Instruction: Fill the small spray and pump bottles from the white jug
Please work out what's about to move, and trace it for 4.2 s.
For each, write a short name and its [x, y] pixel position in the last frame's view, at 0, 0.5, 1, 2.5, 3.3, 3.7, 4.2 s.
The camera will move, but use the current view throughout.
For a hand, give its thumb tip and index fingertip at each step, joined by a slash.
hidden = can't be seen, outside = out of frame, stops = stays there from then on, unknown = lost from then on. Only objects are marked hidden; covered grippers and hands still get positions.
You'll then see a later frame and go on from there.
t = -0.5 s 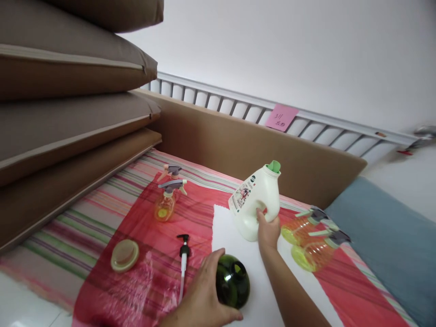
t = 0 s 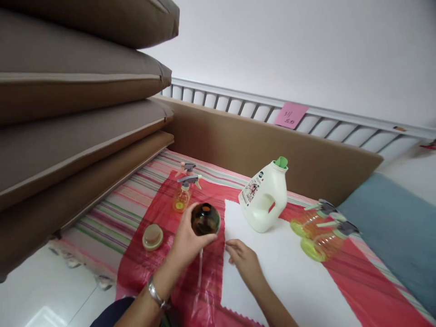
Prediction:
dark green round bottle: [205, 221] [197, 217] [251, 262] [253, 280] stops
black pump head with tube: [230, 245] [279, 256] [377, 279] [269, 265] [268, 266] [270, 269] [271, 271]
left hand: [213, 234]/[199, 204] [204, 230]/[190, 201] [258, 286]/[244, 239] [264, 315]/[252, 257] stops

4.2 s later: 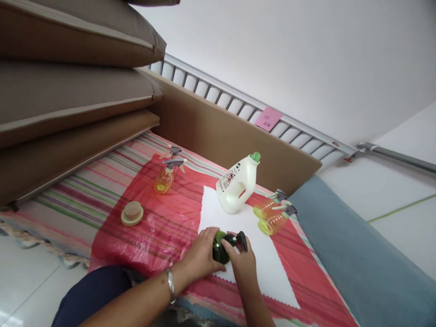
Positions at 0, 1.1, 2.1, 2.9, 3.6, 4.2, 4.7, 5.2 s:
dark green round bottle: [221, 248] [221, 247] [221, 247] [221, 247] [221, 246] [224, 238] [224, 241] [225, 242]
black pump head with tube: [235, 240] [233, 237] [232, 237] [233, 238] [242, 237] [244, 228] [238, 229] [240, 228]
left hand: [225, 271]/[222, 232] [224, 271]/[222, 233] [224, 271]/[222, 233] [224, 270]/[222, 232] [220, 265]/[220, 230] [227, 255]/[222, 222] [228, 258]/[222, 225] [231, 263]/[223, 228]
right hand: [225, 240]/[230, 232] [228, 242]/[229, 231] [227, 242]/[228, 228] [225, 241]/[228, 229] [240, 243]/[246, 228] [249, 231]/[247, 224] [238, 224]/[240, 228] [240, 225]/[240, 215]

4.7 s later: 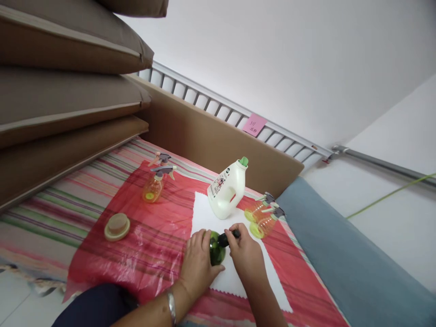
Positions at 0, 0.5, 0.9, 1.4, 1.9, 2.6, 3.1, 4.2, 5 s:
dark green round bottle: [216, 249] [217, 251] [214, 249] [217, 254] [261, 251] [271, 245] [268, 248] stops
black pump head with tube: [227, 238] [228, 237] [226, 236] [230, 241] [286, 238] [289, 236] [283, 236] stops
clear yellow spray bottle: [153, 189] [153, 189] [153, 189] [153, 189] [153, 189] [153, 189] [153, 189] [190, 219] [204, 250]
grey and pale green trigger spray head: [163, 172] [163, 172] [163, 172] [163, 172] [163, 172] [163, 172] [163, 172] [200, 200] [191, 204]
left hand: [220, 267]/[213, 232] [223, 272]/[215, 235] [218, 267]/[212, 232] [221, 274]/[216, 236] [218, 262]/[217, 232] [214, 257]/[214, 232] [215, 266]/[209, 234] [185, 219]/[186, 207] [193, 218]/[200, 216]
right hand: [228, 231]/[231, 234] [231, 231]/[230, 221] [228, 227]/[230, 232] [235, 239]/[225, 232] [290, 238]/[281, 236] [293, 237]/[286, 236] [277, 221]/[269, 217] [202, 200]/[200, 202] [221, 249]/[200, 250]

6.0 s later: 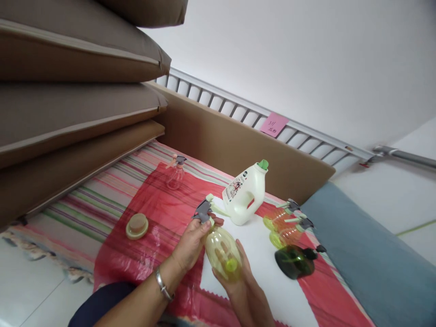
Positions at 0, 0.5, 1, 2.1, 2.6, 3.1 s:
grey and pale green trigger spray head: [205, 211] [206, 212] [190, 201] [213, 246] [201, 232] [195, 229]
left hand: [210, 221]/[215, 219] [212, 221]/[216, 223] [197, 209]/[199, 210] [229, 249]/[228, 235] [220, 232]/[227, 227] [213, 227]/[222, 226]
right hand: [246, 256]/[233, 241] [241, 257]/[224, 248] [247, 272]/[243, 252] [225, 270]/[240, 242] [216, 269]/[234, 243] [255, 213]/[259, 210]

